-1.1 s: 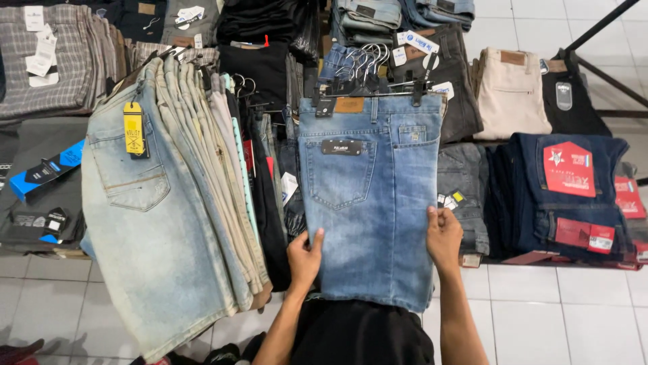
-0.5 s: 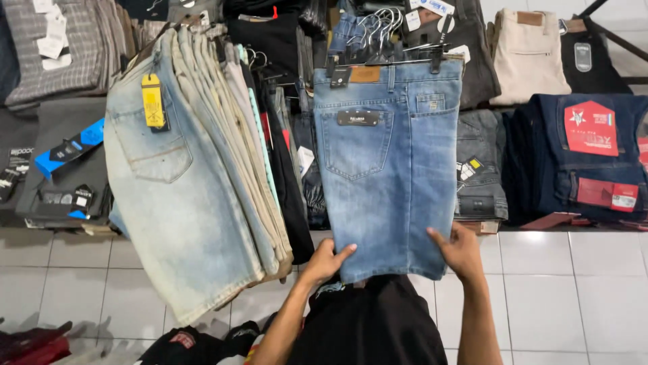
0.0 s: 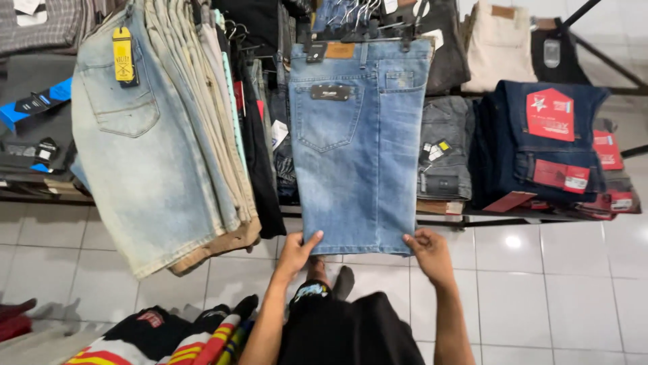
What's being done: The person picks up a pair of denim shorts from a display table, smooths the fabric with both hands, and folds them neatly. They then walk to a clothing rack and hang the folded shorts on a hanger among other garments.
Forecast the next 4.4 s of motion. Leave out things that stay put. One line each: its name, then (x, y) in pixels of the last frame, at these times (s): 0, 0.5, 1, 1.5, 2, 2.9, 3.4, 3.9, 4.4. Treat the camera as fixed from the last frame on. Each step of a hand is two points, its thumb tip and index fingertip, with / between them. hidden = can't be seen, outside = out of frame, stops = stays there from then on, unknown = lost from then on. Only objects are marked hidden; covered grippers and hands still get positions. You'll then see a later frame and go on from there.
blue denim shorts on a black clip hanger: (358, 145) (360, 140) (358, 153) (372, 158) (382, 151) (376, 149) (378, 151) (383, 145) (386, 158)
left hand: (325, 229)/(318, 246) (313, 225)/(312, 229) (316, 237)/(315, 248) (314, 169)/(306, 166) (324, 164)/(312, 159) (328, 150)/(326, 166) (320, 143)/(320, 147) (325, 122)/(323, 127) (326, 113)/(324, 120)
right hand: (406, 238)/(411, 237) (398, 235)/(407, 230) (407, 235)/(406, 241) (419, 155)/(429, 159) (437, 144)/(442, 151) (435, 127)/(432, 135) (437, 109)/(439, 114) (441, 71)/(445, 87) (452, 71)/(456, 94)

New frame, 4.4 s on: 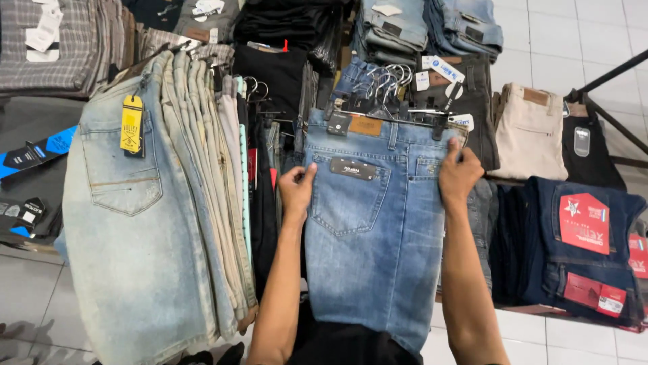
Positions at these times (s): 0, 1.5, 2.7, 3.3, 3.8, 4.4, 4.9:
blue denim shorts on a black clip hanger: (377, 223) (510, 364) outside outside outside outside outside
left hand: (314, 168)/(311, 174) (402, 318)/(392, 312) outside outside outside outside unknown
right hand: (452, 140)/(454, 161) outside outside unknown

